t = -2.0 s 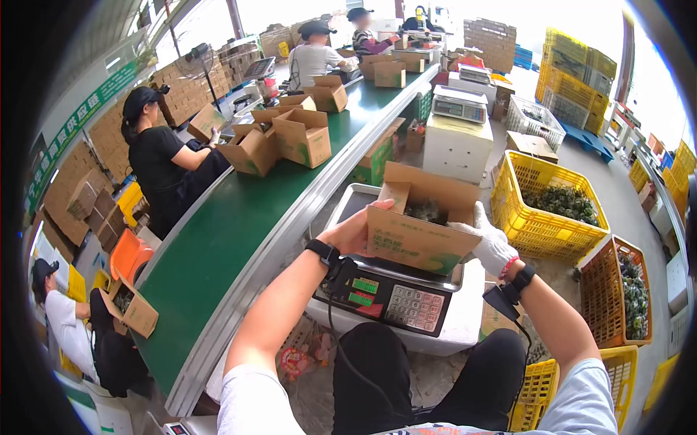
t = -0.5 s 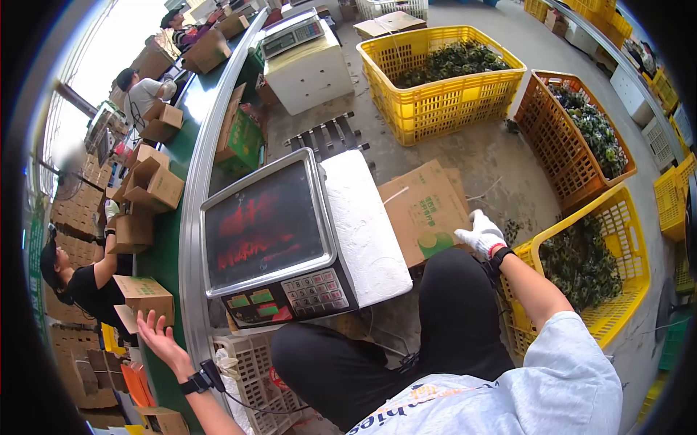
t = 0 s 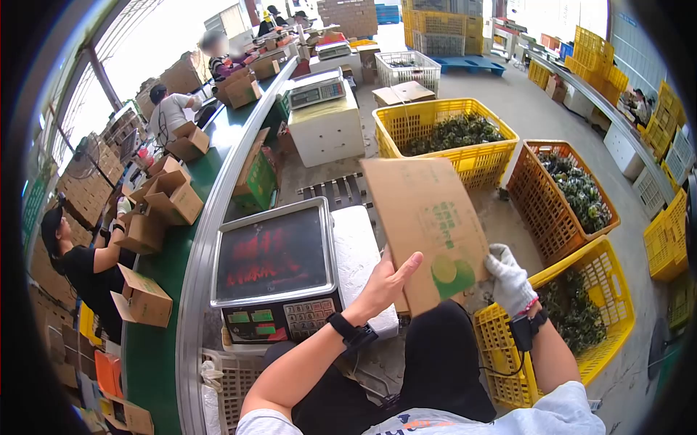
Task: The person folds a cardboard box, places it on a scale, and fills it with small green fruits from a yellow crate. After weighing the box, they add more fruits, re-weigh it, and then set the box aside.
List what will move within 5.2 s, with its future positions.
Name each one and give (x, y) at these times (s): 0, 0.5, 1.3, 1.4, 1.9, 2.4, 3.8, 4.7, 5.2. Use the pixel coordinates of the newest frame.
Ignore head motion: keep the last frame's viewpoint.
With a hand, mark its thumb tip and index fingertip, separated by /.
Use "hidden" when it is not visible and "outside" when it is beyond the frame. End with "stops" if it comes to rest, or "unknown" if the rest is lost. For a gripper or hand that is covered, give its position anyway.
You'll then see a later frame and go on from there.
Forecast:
cardboard box with green print: (429, 231) (390, 288) (393, 295) (395, 298) (390, 302) (397, 302) (413, 296) (416, 299) (427, 293)
left hand: (418, 254)/(406, 239) (382, 328)/(374, 304) (352, 303)/(348, 260) (355, 309)/(347, 267) (352, 295)/(330, 274) (387, 301)/(339, 272) (426, 366)/(414, 310) (423, 346)/(411, 290) (416, 335)/(415, 281)
right hand: (489, 257)/(487, 250) (397, 233)/(403, 201) (432, 261)/(426, 234) (428, 260)/(424, 233) (415, 264)/(418, 252) (443, 305)/(426, 261) (437, 264)/(426, 247) (426, 272)/(428, 244) (498, 268)/(496, 244)

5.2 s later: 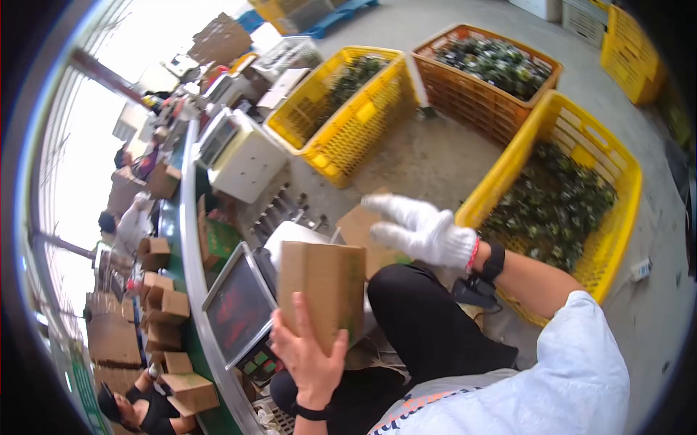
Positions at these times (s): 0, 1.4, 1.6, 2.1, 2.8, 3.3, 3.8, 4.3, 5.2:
cardboard box with green print: (321, 296) (516, 229) (516, 226) (547, 183) (497, 185) (377, 211) (216, 297) (213, 320) (213, 317)
handful of wrapped green fruits: hidden (534, 273) (531, 279) (585, 233) (554, 178) (376, 235) hidden hidden hidden
left hand: (339, 335)/(293, 296) (523, 223)/(506, 206) (525, 217)/(505, 198) (533, 173)/(509, 154) (451, 224)/(493, 217) (345, 272)/(386, 244) (236, 344)/(238, 308) (239, 329)/(264, 309) (238, 338)/(233, 343)
right hand: (380, 233)/(375, 203) (548, 249)/(543, 255) (541, 251)/(538, 255) (590, 195)/(579, 193) (564, 134)/(548, 112) (377, 315)/(361, 294) (183, 353)/(179, 315) (214, 333)/(201, 321) (522, 251)/(529, 245)

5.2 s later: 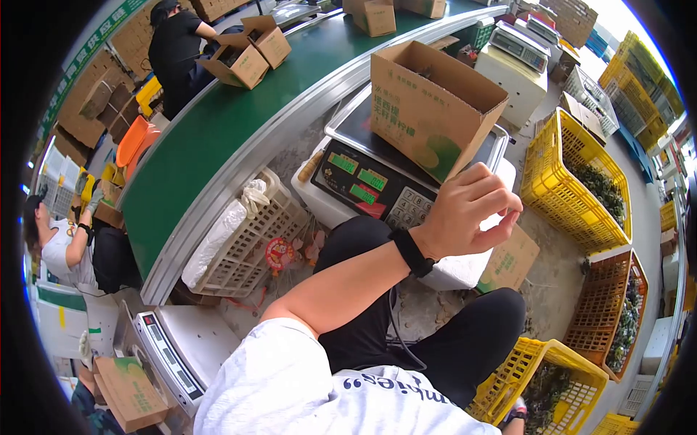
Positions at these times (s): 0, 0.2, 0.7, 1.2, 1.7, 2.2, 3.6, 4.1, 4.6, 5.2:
cardboard box with green print: (433, 111) (433, 111) (433, 111) (433, 111) (433, 111) (433, 111) (427, 111) (385, 101) (202, 105) (327, 20)
wrapped green fruit: hidden hidden hidden hidden (450, 47) (603, 295) hidden hidden hidden hidden
left hand: (510, 210)/(513, 209) (513, 214)/(518, 213) (511, 206)/(517, 202) (498, 202)/(501, 198) (493, 200)/(489, 198) (501, 211)/(495, 206) (402, 87)/(405, 106) (324, 88)/(351, 107) (192, 108)/(202, 119) (219, 105)/(208, 109)
right hand: (506, 388)/(507, 391) (494, 384)/(492, 389) (583, 324)/(582, 330) (432, 82)/(420, 63) (484, 27)/(487, 27) (622, 312)/(624, 321) (458, 141)/(462, 126) (476, 140)/(487, 105) (540, 273)/(542, 271) (502, 293)/(523, 294)

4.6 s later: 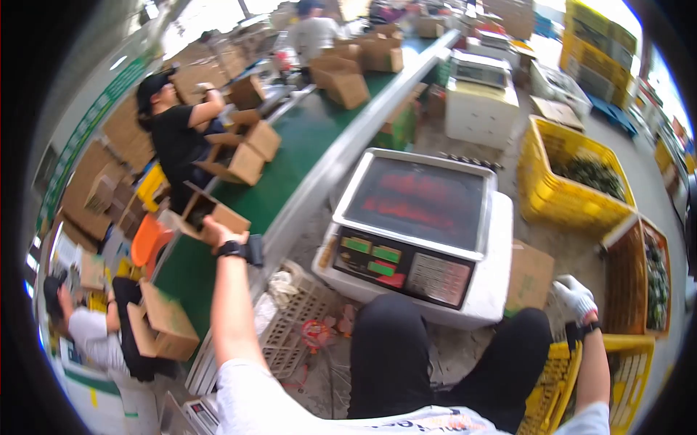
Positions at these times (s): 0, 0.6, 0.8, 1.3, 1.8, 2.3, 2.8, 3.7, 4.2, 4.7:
cardboard box with green print: (218, 215) (522, 140) stops
cardboard box with green print: (528, 278) (554, 275) (573, 266) (644, 268) (645, 306) (585, 313) (593, 288) (588, 290) (586, 293) (583, 295)
left hand: (204, 213)/(215, 221) (232, 213)/(221, 215) (388, 207)/(371, 184) (568, 263)/(563, 258) (571, 324)/(568, 313) (530, 332)/(518, 327) (543, 301)/(537, 285) (537, 288)/(544, 280) (543, 271)/(550, 255) (556, 271)/(558, 239)
right hand: (555, 285)/(558, 282) (528, 313)/(548, 306) (542, 294)/(556, 279) (602, 302)/(603, 289) (619, 251)/(618, 226) (563, 269)/(563, 250) (586, 236)/(578, 209) (582, 274)/(591, 243) (564, 327)/(568, 289) (552, 318)/(550, 298)

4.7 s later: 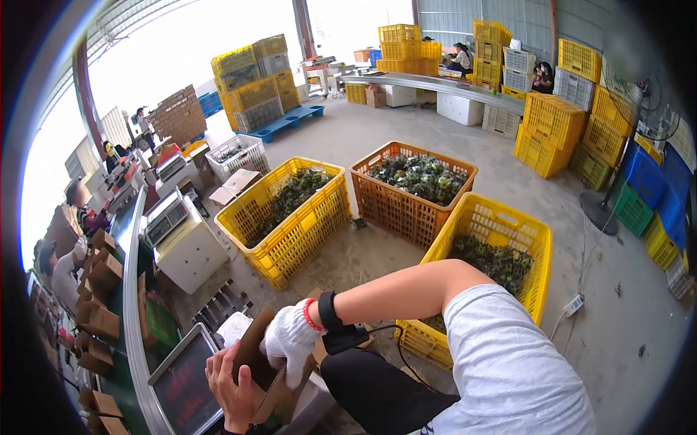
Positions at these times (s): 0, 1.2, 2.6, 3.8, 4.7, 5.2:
cardboard box with green print: (269, 370) (282, 371) (463, 296) (457, 302) (471, 261) (291, 296)
handful of wrapped green fruits: hidden hidden (503, 252) (482, 267) (409, 289) (306, 309)
left hand: (253, 367)/(235, 345) (260, 381)/(256, 372) (456, 289)/(431, 299) (445, 288)/(422, 301) (445, 277)/(451, 281) (273, 358)/(297, 328)
right hand: (297, 384)/(292, 366) (297, 354)/(289, 333) (506, 248)/(520, 251) (478, 276)/(492, 268) (487, 217)/(474, 225) (278, 374)/(247, 304)

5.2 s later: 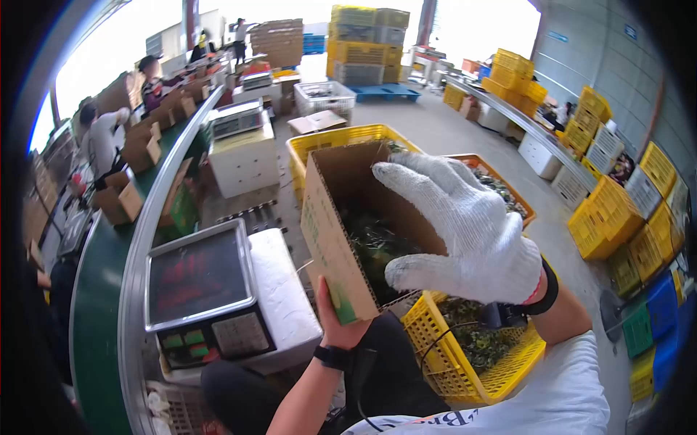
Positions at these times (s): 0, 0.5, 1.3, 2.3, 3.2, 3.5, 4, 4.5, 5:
cardboard box with green print: (365, 231) (190, 249) (181, 257) stops
wrapped green fruit: hidden hidden hidden hidden (423, 219) (151, 211) hidden hidden hidden
left hand: (320, 279)/(356, 262) (211, 289)/(222, 272) (234, 279)/(252, 284) (270, 280)/(274, 281) (254, 293)/(252, 284) (246, 294)/(243, 288) (245, 295)/(242, 288) (250, 294)/(247, 287) (130, 259)/(116, 250)
right hand: (393, 274)/(390, 200) (194, 256)/(192, 232) (257, 233)/(240, 193) (412, 344)/(412, 344) (421, 222)/(414, 214) (165, 218)/(152, 202) (249, 195)/(245, 184) (463, 235)/(463, 234) (302, 238)/(297, 205)

